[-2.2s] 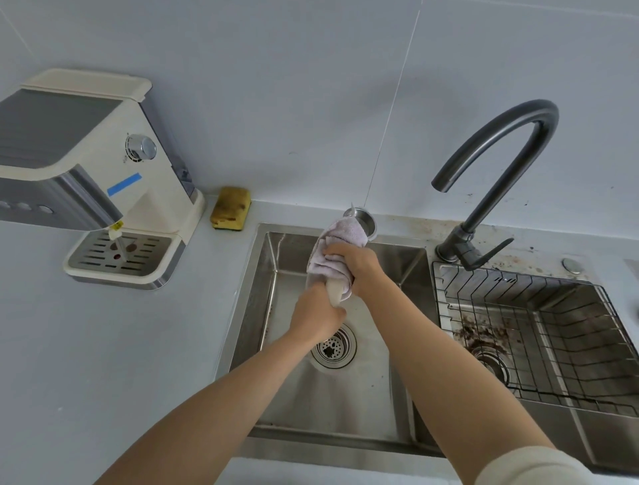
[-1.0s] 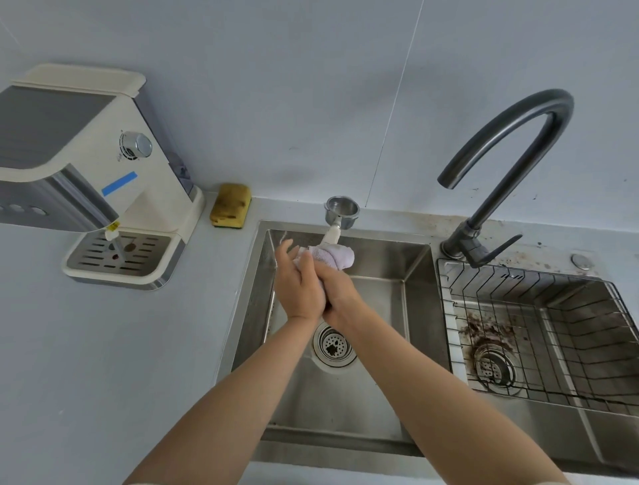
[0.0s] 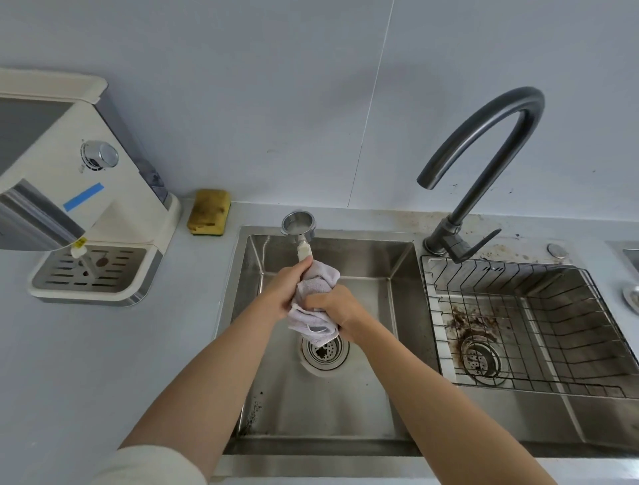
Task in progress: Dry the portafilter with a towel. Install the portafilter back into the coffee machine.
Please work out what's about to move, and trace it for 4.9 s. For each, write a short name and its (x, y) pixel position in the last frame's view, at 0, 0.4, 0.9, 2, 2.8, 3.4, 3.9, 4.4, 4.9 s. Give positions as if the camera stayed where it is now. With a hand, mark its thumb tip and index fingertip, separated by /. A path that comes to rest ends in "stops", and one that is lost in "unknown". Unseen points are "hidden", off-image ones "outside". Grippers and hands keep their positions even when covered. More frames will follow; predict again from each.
portafilter with cream handle: (306, 258) (296, 264) (276, 283) (283, 298) (275, 292) (273, 313) (179, 316) (12, 320) outside
lilac towel: (315, 302) (314, 314) (344, 269) (307, 218) (305, 218) (319, 219) stops
left hand: (314, 256)/(325, 277) (310, 261)/(314, 279) (292, 281)/(289, 291) (293, 295)/(288, 307) (286, 284)/(280, 296) (291, 331)/(281, 327) (160, 364)/(163, 334) outside outside
right hand: (298, 306)/(302, 309) (303, 322)/(303, 319) (346, 264)/(333, 267) (299, 228)/(309, 194) (301, 225)/(294, 203) (281, 291)/(276, 253) (188, 298)/(218, 257) (2, 310)/(35, 279) outside/(8, 279)

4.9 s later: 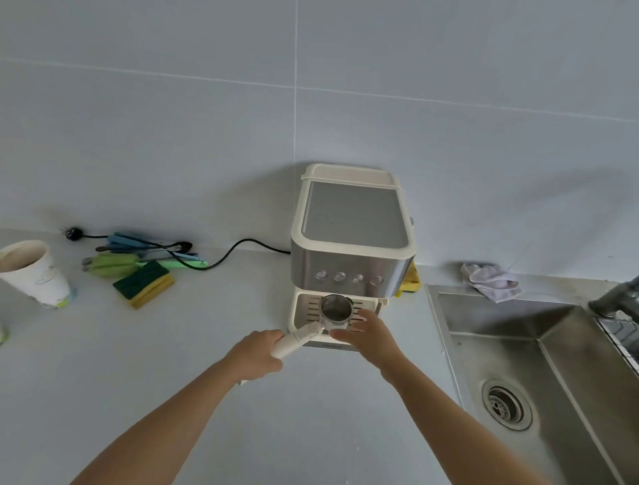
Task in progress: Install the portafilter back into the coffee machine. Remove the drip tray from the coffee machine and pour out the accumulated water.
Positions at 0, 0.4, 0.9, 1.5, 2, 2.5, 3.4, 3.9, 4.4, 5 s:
portafilter with cream handle: (299, 338) (296, 318) (297, 304) (292, 294) (317, 313) (323, 320) (335, 322) stops
left hand: (277, 362)/(279, 352) (276, 342)/(279, 332) (285, 321)/(291, 312) (286, 308)/(293, 299) (317, 332)/(313, 326) (330, 338)/(329, 323) (347, 331)/(339, 322) (303, 335)/(285, 306) (323, 349)/(302, 307) (314, 350)/(301, 303)
right hand: (327, 332)/(340, 320) (394, 234)/(407, 208) (370, 254)/(381, 233) (377, 224)/(382, 238) (380, 222)/(384, 226) (378, 223)/(387, 235) (379, 229)/(384, 235) (412, 316)/(429, 297) (359, 354)/(384, 311) (355, 352)/(368, 314)

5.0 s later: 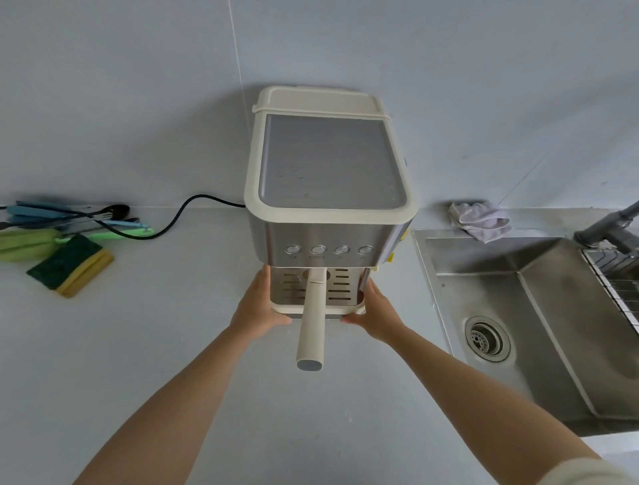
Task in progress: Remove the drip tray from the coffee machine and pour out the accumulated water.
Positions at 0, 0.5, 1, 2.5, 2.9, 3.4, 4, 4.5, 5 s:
cream drip tray with red float: (318, 292) (339, 336) (392, 416) (421, 447) stops
slotted metal drip tray grate: (318, 286) (339, 330) (391, 408) (414, 429) (400, 426) (285, 451) (282, 447) (281, 452) (278, 452)
left hand: (294, 322)/(274, 269) (312, 368)/(283, 295) (359, 450)/(327, 364) (413, 467)/(396, 419) (399, 461)/(385, 408) outside/(278, 448) outside/(273, 445) outside/(314, 407) outside/(351, 404)
right hand: (340, 318)/(351, 274) (364, 369)/(385, 305) (421, 452)/(441, 376) (427, 473)/(411, 418) (413, 463)/(400, 408) outside/(296, 434) outside/(295, 436) (342, 469)/(341, 395) (446, 483)/(462, 377)

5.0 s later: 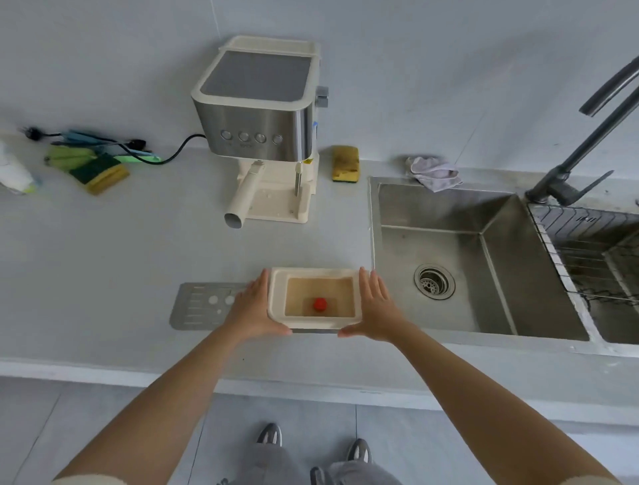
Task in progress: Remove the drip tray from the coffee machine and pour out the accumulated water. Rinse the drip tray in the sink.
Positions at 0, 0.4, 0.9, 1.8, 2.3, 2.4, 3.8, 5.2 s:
cream drip tray with red float: (316, 299) (322, 301) (344, 287) (509, 237) (506, 230) (504, 229) (499, 226) (508, 225)
left hand: (292, 332)/(273, 272) (298, 346)/(270, 276) (313, 316)/(292, 261) (480, 259)/(450, 211) (479, 244)/(457, 203) (478, 240)/(455, 201) (503, 195)/(480, 173) (493, 200)/(458, 189)
right hand: (333, 332)/(364, 264) (342, 337)/(365, 271) (368, 329)/(388, 262) (529, 271)/(541, 225) (528, 262)/(519, 229) (526, 260)/(517, 229) (505, 249)/(488, 260) (534, 233)/(523, 241)

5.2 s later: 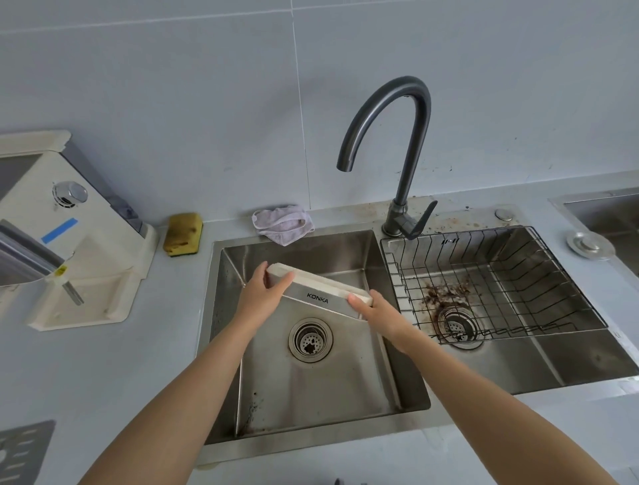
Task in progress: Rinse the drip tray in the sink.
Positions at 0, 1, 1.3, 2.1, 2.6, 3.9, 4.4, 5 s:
cream drip tray with red float: (318, 292) (308, 268) (305, 265) (311, 256) (309, 256) (315, 256) (340, 255) (368, 251)
left hand: (291, 269)/(267, 257) (272, 277)/(276, 270) (269, 275)/(276, 267) (279, 263)/(282, 256) (274, 265)/(279, 257) (264, 258)/(279, 255) (292, 257)/(306, 257) (320, 249)/(333, 252)
right hand: (348, 295)/(354, 298) (374, 238)/(395, 222) (423, 182)/(418, 208) (433, 212)/(426, 209) (429, 214)/(422, 214) (359, 243)/(350, 237) (386, 243)/(377, 239) (417, 243)/(408, 238)

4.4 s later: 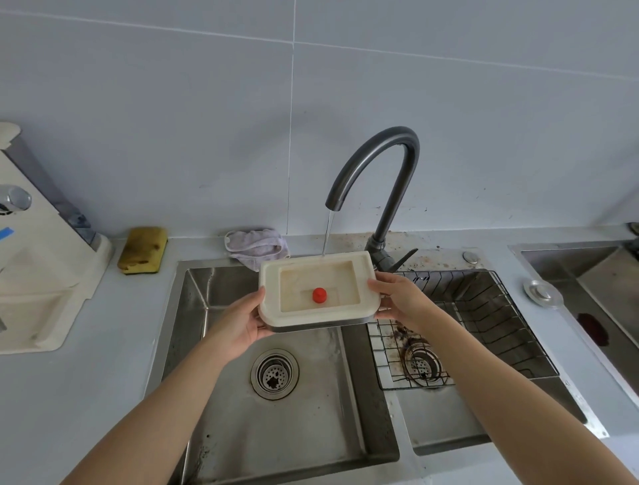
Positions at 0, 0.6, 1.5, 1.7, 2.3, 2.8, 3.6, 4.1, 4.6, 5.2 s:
cream drip tray with red float: (318, 291) (347, 290) (359, 275) (363, 273) (367, 268) (355, 264) (315, 268) (294, 258) (289, 246) (298, 237)
left hand: (267, 290)/(282, 290) (297, 284)/(311, 287) (309, 268)/(322, 270) (312, 267)/(326, 268) (316, 259)/(328, 257) (304, 258)/(318, 254) (265, 268)/(279, 266) (244, 265)/(256, 262) (240, 255)/(251, 251) (249, 243)/(258, 240)
right hand: (366, 283)/(356, 277) (396, 285)/(387, 279) (410, 274)/(404, 263) (413, 274)/(408, 259) (418, 270)/(415, 253) (406, 265)/(403, 246) (364, 260)/(364, 241) (341, 244)/(339, 228) (337, 232)/(335, 216) (347, 221)/(341, 206)

